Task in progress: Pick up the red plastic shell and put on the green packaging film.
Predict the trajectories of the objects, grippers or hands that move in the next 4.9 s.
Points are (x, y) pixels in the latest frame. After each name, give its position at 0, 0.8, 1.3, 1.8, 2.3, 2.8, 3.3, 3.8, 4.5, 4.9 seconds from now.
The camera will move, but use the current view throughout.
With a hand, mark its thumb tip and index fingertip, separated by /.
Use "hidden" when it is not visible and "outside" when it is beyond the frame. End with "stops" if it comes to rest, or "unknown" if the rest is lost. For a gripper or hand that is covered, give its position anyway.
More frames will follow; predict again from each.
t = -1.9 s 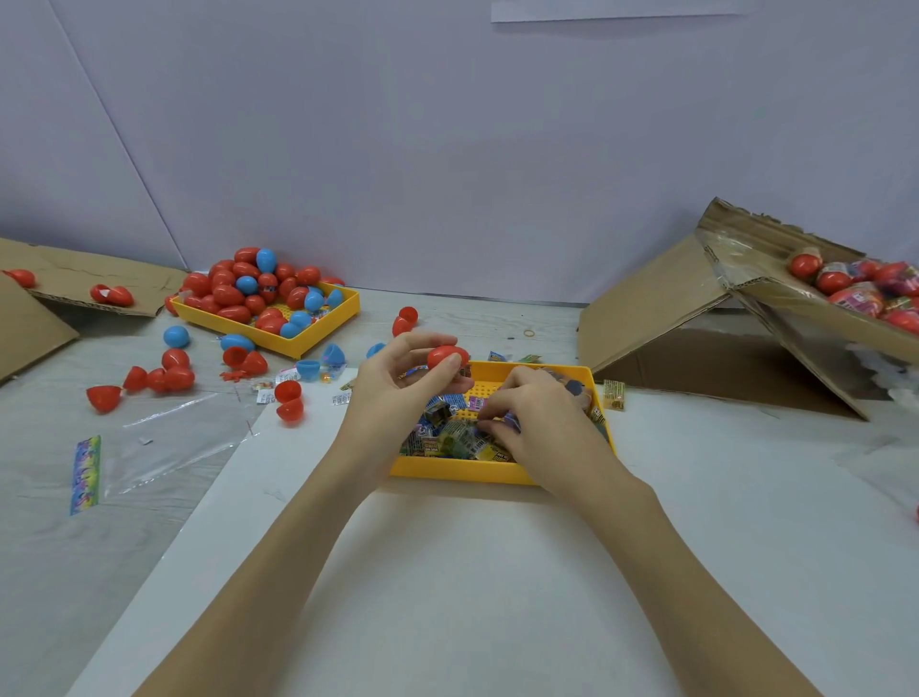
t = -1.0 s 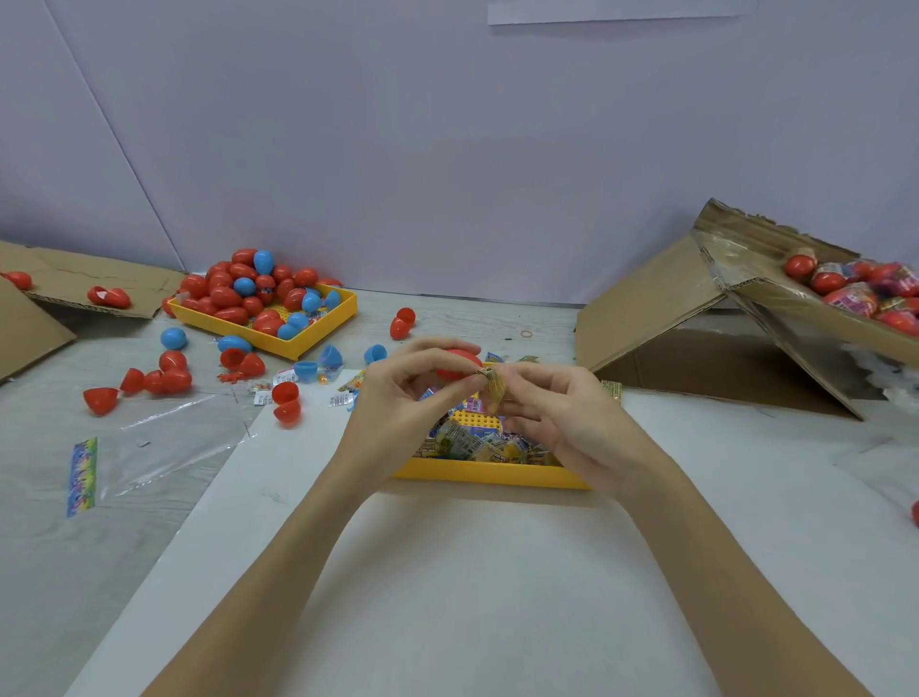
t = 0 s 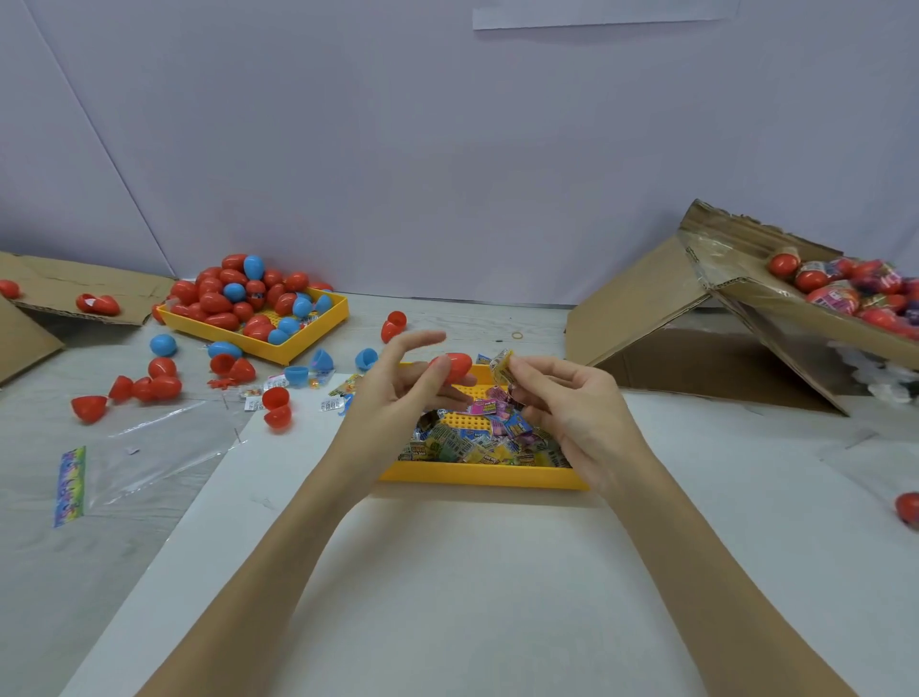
red plastic egg shell: (455, 366) (430, 377) (415, 383) (438, 399) (462, 375) (459, 377) (461, 372) (461, 374) (464, 355) (460, 353)
yellow-green packaging film: (503, 368) (476, 387) (476, 380) (481, 364) (499, 376) (483, 384) (476, 370) (477, 368) (484, 359) (482, 355)
left hand: (448, 359)/(453, 339) (440, 354)/(466, 378) (458, 367)/(454, 374) (482, 389)/(481, 389) (462, 375)/(460, 357) (465, 378)/(467, 361) (457, 369)/(463, 342) (454, 369)/(462, 343) (464, 379)/(458, 329) (463, 377)/(457, 327)
right hand: (510, 364)/(504, 367) (492, 374)/(481, 379) (469, 389)/(473, 388) (489, 369)/(482, 367) (504, 359)/(492, 376) (505, 358)/(488, 373) (483, 372)/(487, 363) (486, 371)/(489, 360) (483, 359)/(486, 346) (479, 362)/(483, 344)

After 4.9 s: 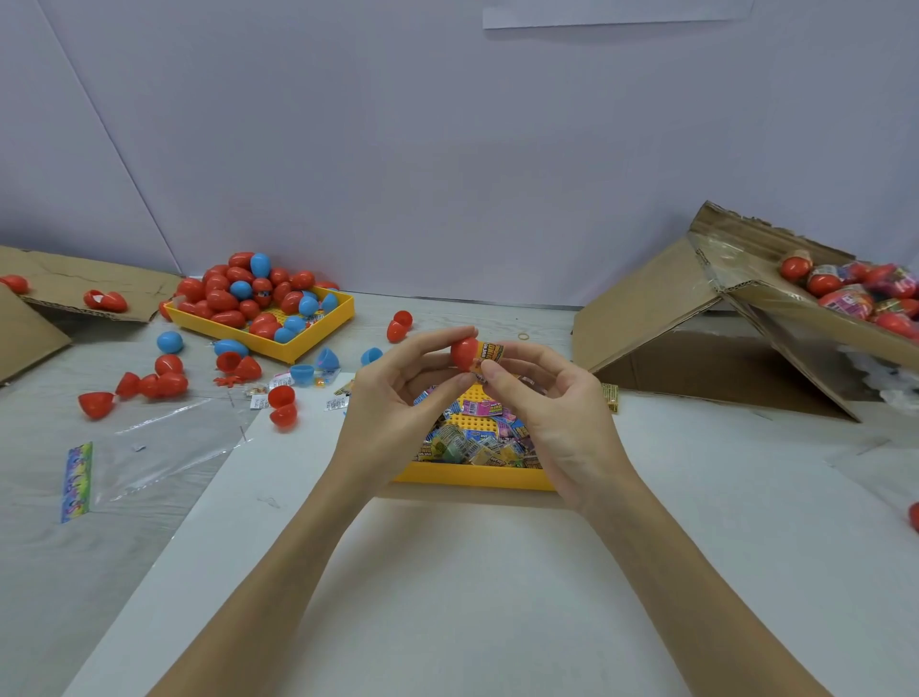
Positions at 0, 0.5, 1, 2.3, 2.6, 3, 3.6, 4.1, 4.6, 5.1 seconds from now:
red plastic egg shell: (468, 354) (438, 352) (447, 392) (466, 374) (463, 378) (468, 373) (468, 371) (476, 369) (484, 368) (487, 374)
yellow-green packaging film: (490, 356) (506, 365) (487, 396) (496, 387) (492, 384) (488, 373) (488, 372) (492, 380) stops
left hand: (471, 378)/(465, 328) (431, 342)/(433, 325) (476, 382)/(481, 386) (465, 373)/(474, 344) (464, 376)/(475, 346) (472, 382)/(466, 353) (469, 374)/(472, 343) (480, 381)/(475, 329) (470, 370)/(475, 335) (471, 374)/(476, 340)
right hand: (487, 363)/(491, 345) (511, 363)/(504, 356) (480, 393)/(482, 359) (503, 371)/(493, 389) (504, 368)/(489, 386) (496, 374)/(493, 371) (492, 373)/(492, 364) (492, 363)/(477, 379) (493, 361)/(464, 385) (497, 360)/(462, 376)

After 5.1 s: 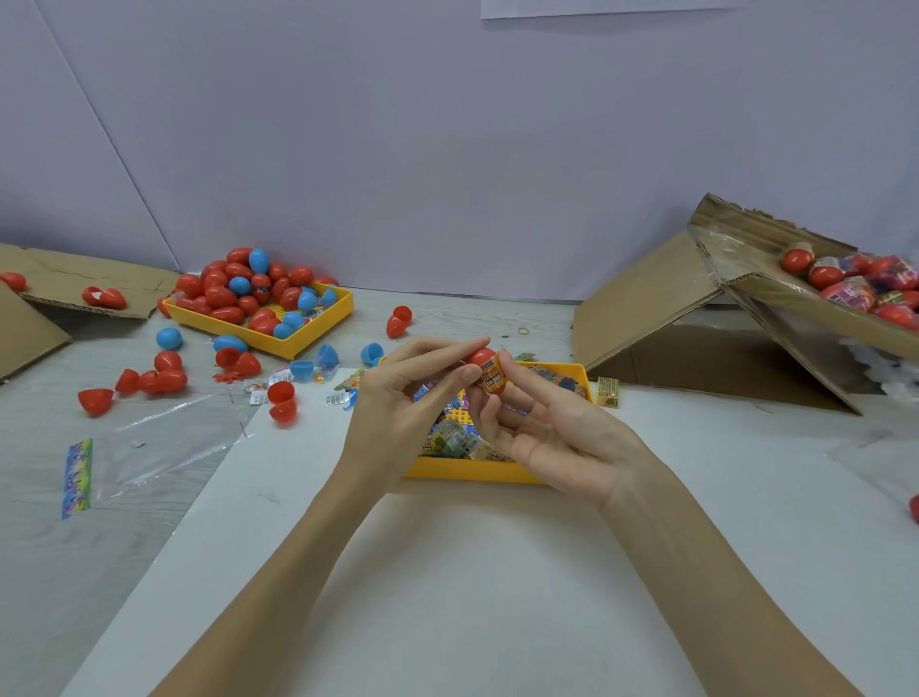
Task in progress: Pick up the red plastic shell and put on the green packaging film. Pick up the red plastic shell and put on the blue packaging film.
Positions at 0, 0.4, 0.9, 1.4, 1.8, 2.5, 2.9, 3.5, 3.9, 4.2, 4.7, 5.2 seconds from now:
red plastic egg shell: (487, 368) (493, 374) (794, 240) (819, 272) stops
yellow-green packaging film: (492, 377) (495, 377) (801, 245) (825, 275) stops
red plastic egg shell: (263, 316) (263, 316) (263, 316) (263, 316) (338, 336) (509, 381) (502, 367) (468, 357) (448, 357) (440, 355) (433, 371) (435, 385)
left hand: (470, 369)/(475, 334) (476, 371)/(479, 331) (412, 341)/(436, 345) (361, 335)/(354, 322) (281, 317)/(268, 316) (528, 399)/(518, 343) (499, 382)/(501, 337) (481, 368)/(480, 349) (437, 343)/(456, 329) (447, 339)/(447, 336) (467, 354)/(476, 365) (486, 369)/(481, 376)
right hand: (496, 354)/(461, 371) (499, 352)/(473, 378) (719, 239)/(661, 220) (518, 364)/(495, 391) (518, 363)/(496, 390) (521, 352)/(498, 362) (517, 359)/(488, 347) (537, 359)/(508, 360) (500, 415)/(514, 409) (519, 404)/(517, 409) (531, 362)/(530, 381) (533, 360)/(504, 330)

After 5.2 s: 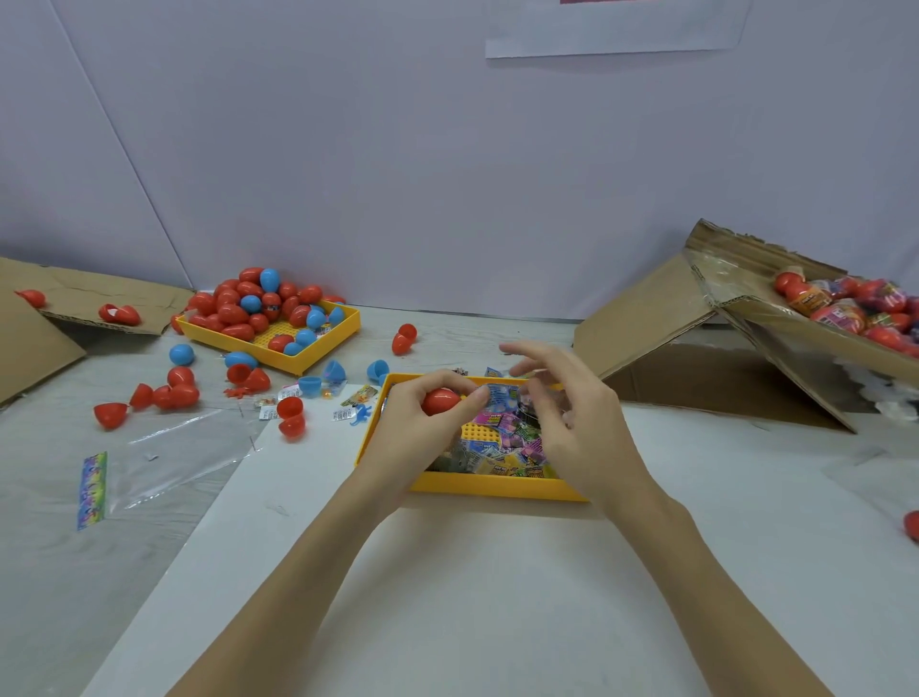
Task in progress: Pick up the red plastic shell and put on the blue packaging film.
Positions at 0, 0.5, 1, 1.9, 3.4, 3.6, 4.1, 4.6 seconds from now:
red plastic egg shell: (441, 401) (436, 399) (432, 395) (492, 393) (481, 387) stops
blue packaging film: (504, 392) (485, 393) (478, 399) (521, 389) (500, 372) (501, 372) (496, 368) (505, 405)
left hand: (489, 386)/(485, 393) (477, 386)/(478, 396) (470, 387)/(463, 416) (496, 394)/(491, 375) (490, 389)/(486, 373) (489, 387)/(487, 372) (484, 379)/(484, 368) (474, 379)/(490, 366)
right hand: (534, 377)/(506, 349) (484, 409)/(482, 381) (473, 418)/(485, 372) (533, 369)/(515, 384) (505, 384)/(506, 365) (504, 382)/(505, 360) (503, 380)/(501, 356) (504, 403)/(494, 395)

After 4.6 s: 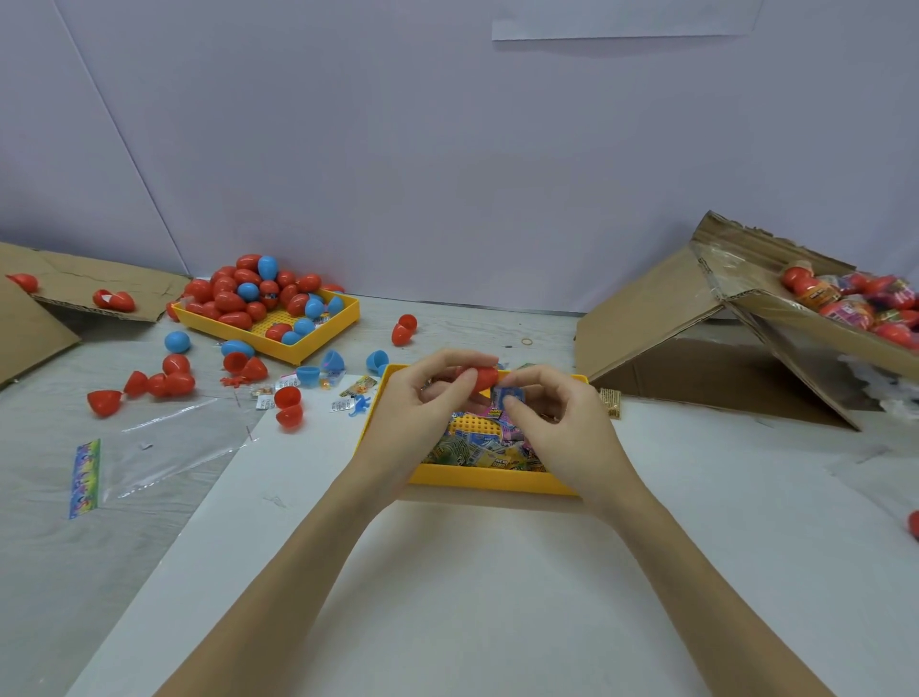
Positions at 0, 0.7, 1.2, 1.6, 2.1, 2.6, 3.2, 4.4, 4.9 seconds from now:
red plastic egg shell: (482, 378) (470, 368) (482, 369) (463, 371) (459, 389) (480, 379) (495, 381) (491, 377) (488, 373)
blue packaging film: (507, 398) (503, 378) (522, 379) (511, 380) (507, 379) (513, 392) (520, 377) (511, 373) (509, 366)
left hand: (476, 370)/(492, 357) (495, 385)/(484, 342) (494, 378)/(486, 339) (468, 364)/(482, 356) (489, 389)/(487, 387) (477, 380)/(494, 347) (498, 387)/(490, 365) (489, 389)/(484, 350) (489, 385)/(482, 350)
right hand: (506, 396)/(496, 387) (512, 377)/(505, 370) (530, 371)/(525, 372) (518, 379)/(525, 372) (503, 386)/(516, 341) (519, 381)/(515, 389) (535, 363)/(524, 367) (519, 372)/(513, 364) (518, 373)/(516, 359)

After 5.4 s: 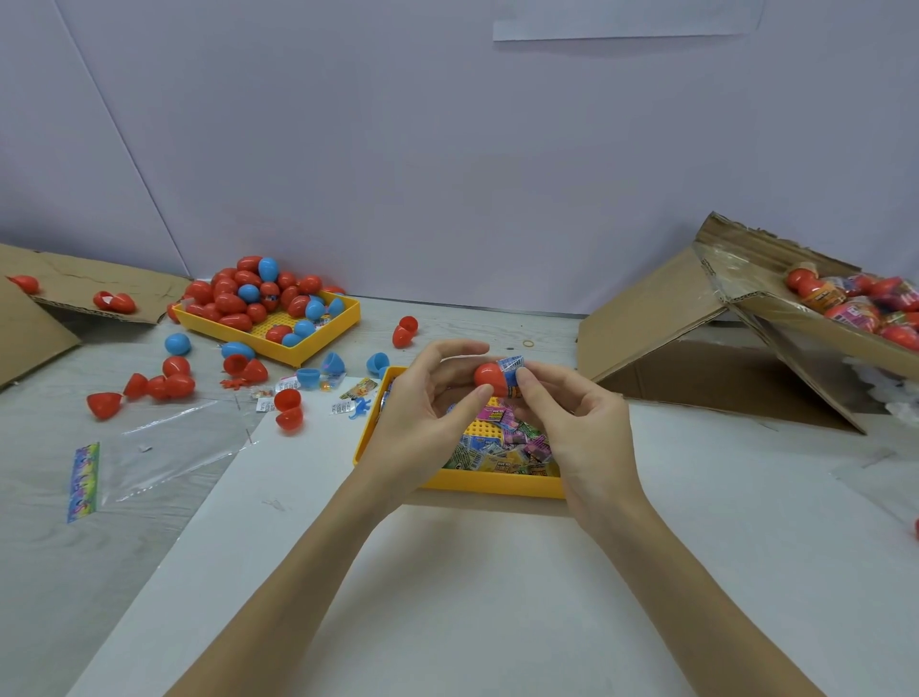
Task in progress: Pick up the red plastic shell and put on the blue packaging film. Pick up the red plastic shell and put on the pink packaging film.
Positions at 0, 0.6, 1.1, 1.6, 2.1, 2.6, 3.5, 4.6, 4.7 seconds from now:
red plastic egg shell: (492, 378) (492, 371) (501, 390) (496, 377) (495, 371) (491, 375) (777, 259) (807, 273) (807, 273)
blue packaging film: (511, 374) (506, 386) (503, 389) (492, 367) (490, 365) (491, 372) (775, 258) (810, 263) (810, 263)
left hand: (491, 388)/(487, 347) (503, 385)/(497, 340) (489, 371)/(499, 352) (491, 364)/(495, 344) (495, 373)/(500, 343) (504, 386)/(492, 353) (472, 371)/(463, 359) (292, 328)/(291, 313) (293, 318)/(294, 302)
right hand: (525, 372)/(518, 363) (509, 377)/(491, 375) (505, 373)/(479, 380) (510, 377)/(479, 380) (505, 367)/(456, 372) (504, 372)/(465, 375) (632, 298)/(563, 313) (524, 375)/(501, 407) (524, 375)/(501, 407)

